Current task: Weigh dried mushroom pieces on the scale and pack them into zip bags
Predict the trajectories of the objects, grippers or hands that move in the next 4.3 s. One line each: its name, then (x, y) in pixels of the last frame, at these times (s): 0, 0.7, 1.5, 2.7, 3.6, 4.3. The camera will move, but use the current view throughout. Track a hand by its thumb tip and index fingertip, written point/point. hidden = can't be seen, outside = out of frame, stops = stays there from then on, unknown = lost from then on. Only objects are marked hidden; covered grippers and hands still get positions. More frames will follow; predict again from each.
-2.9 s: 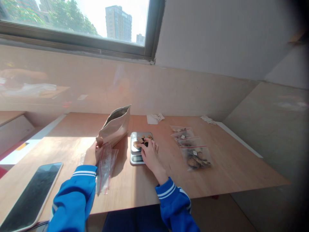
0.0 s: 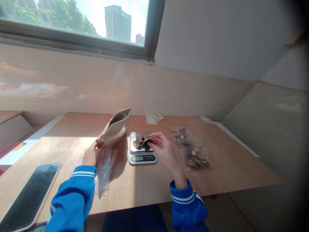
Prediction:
brown paper pouch with red label: (115, 130) (109, 125) stops
empty clear zip bag: (103, 170) (103, 170) (103, 170) (103, 170) (101, 164) (87, 173)
small brown oval mushroom piece: hidden hidden (150, 140) (159, 136) (164, 146) (164, 147)
left hand: (105, 145)/(103, 143) (103, 144)/(101, 144) (103, 144)/(102, 145) (102, 143)/(95, 137) (89, 153)/(89, 150) (99, 171)/(105, 168)
right hand: (149, 144)/(149, 137) (149, 144)/(149, 141) (156, 144)/(153, 141) (160, 136)/(156, 136) (163, 147)/(162, 145) (164, 148)/(162, 145)

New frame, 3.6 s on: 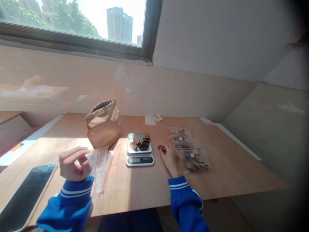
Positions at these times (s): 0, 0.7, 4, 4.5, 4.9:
brown paper pouch with red label: (104, 126) (104, 126) (121, 151) (120, 151) (118, 150)
empty clear zip bag: (96, 166) (83, 175) (99, 177) stops
left hand: (83, 155)/(84, 152) (95, 173)/(101, 170) (104, 150)/(106, 143) stops

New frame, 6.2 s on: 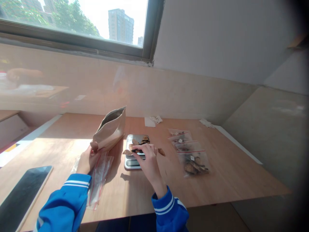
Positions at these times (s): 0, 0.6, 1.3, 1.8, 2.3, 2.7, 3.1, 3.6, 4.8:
curved brown mushroom piece: (127, 153) (129, 183) stops
dark mushroom piece with tan patch: (137, 151) (140, 175) stops
tan mushroom piece with dark rim: (145, 139) (145, 139) (150, 140) (155, 143) stops
small dark mushroom piece: hidden hidden (147, 147) (147, 147) (148, 146) (164, 141) stops
right hand: (134, 154)/(133, 150) (150, 165)/(146, 159) (155, 142)/(148, 142) (157, 147)/(155, 140) (151, 148)/(149, 144) (164, 144)/(163, 142) (158, 148)/(159, 141) (160, 146)/(159, 141) (140, 179)/(137, 174)

